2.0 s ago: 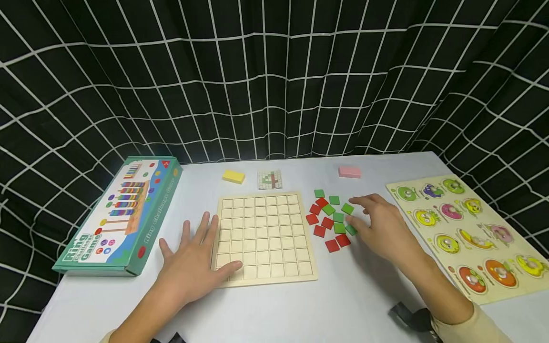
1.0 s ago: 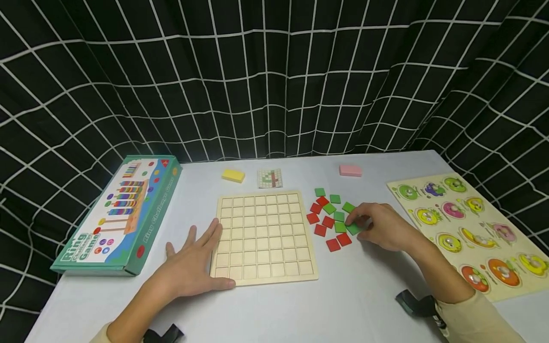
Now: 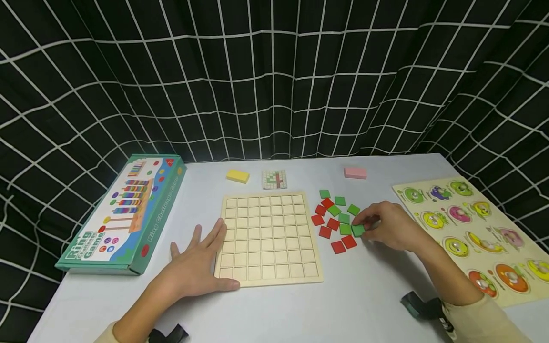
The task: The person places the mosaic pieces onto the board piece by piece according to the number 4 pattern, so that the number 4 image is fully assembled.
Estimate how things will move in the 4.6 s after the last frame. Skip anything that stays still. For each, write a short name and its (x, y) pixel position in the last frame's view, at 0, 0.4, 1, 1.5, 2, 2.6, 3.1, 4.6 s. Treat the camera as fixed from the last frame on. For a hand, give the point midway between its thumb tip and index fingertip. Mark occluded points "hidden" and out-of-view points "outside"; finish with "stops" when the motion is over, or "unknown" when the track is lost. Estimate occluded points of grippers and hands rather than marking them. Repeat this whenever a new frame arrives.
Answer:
green square mosaic tile: (358, 230) (345, 221) (316, 208) (291, 200) (277, 200) stops
right hand: (362, 231) (350, 223) (322, 209) (298, 202) (285, 201) (282, 201) (282, 201) (318, 191)

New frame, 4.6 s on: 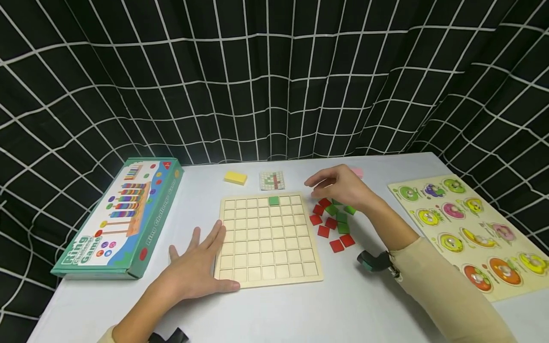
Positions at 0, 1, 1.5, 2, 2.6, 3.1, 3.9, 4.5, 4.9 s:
green square mosaic tile: (336, 201) (336, 201) (337, 200) (337, 200) (337, 198) (330, 198) (291, 201) (275, 205) (269, 207)
right hand: (315, 190) (339, 193) (342, 198) (342, 200) (340, 199) (334, 198) (296, 203) (281, 207) (275, 209)

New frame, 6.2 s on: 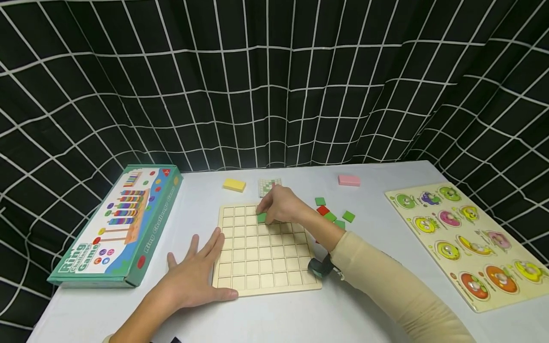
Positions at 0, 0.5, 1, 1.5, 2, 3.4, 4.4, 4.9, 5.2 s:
right hand: (269, 219) (269, 220) (271, 214) (284, 207) (309, 205) (351, 218) (350, 215) stops

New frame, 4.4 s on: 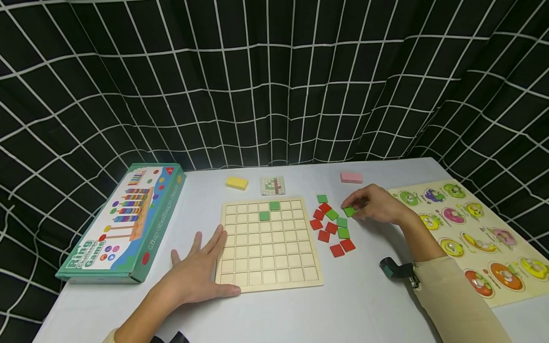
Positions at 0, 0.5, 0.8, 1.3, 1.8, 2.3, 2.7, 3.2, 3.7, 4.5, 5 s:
green square mosaic tile: (349, 211) (351, 209) (349, 208) (339, 207) (321, 209) (308, 210) (296, 212) (282, 216) (269, 218) (256, 223) (253, 225)
right hand: (352, 212) (354, 210) (352, 209) (342, 208) (324, 210) (312, 211) (300, 213) (287, 218) (275, 220) (262, 224) (260, 228)

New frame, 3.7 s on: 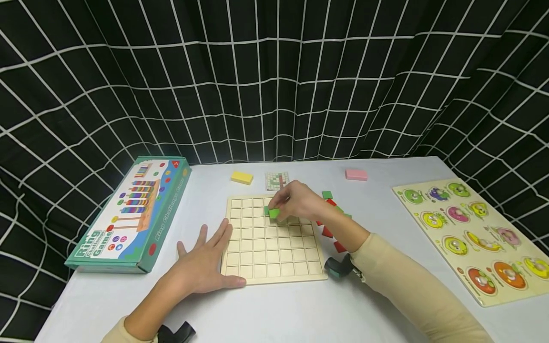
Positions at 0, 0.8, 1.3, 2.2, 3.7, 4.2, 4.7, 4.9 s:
green square mosaic tile: (274, 213) (262, 217) (258, 219) stops
right hand: (280, 215) (267, 219) (265, 222) (266, 223) (269, 217) (284, 206) (308, 196) (318, 196)

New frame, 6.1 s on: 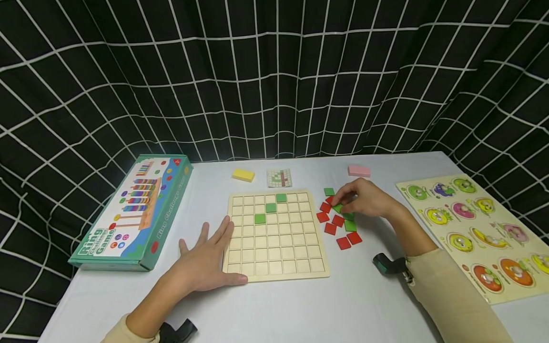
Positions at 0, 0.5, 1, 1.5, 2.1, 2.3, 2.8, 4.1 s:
green square mosaic tile: (339, 208) (339, 208) (343, 205) (346, 205) (346, 204) (346, 204) (343, 204) (293, 212)
right hand: (342, 208) (343, 207) (348, 204) (351, 205) (350, 205) (351, 204) (348, 204) (300, 214)

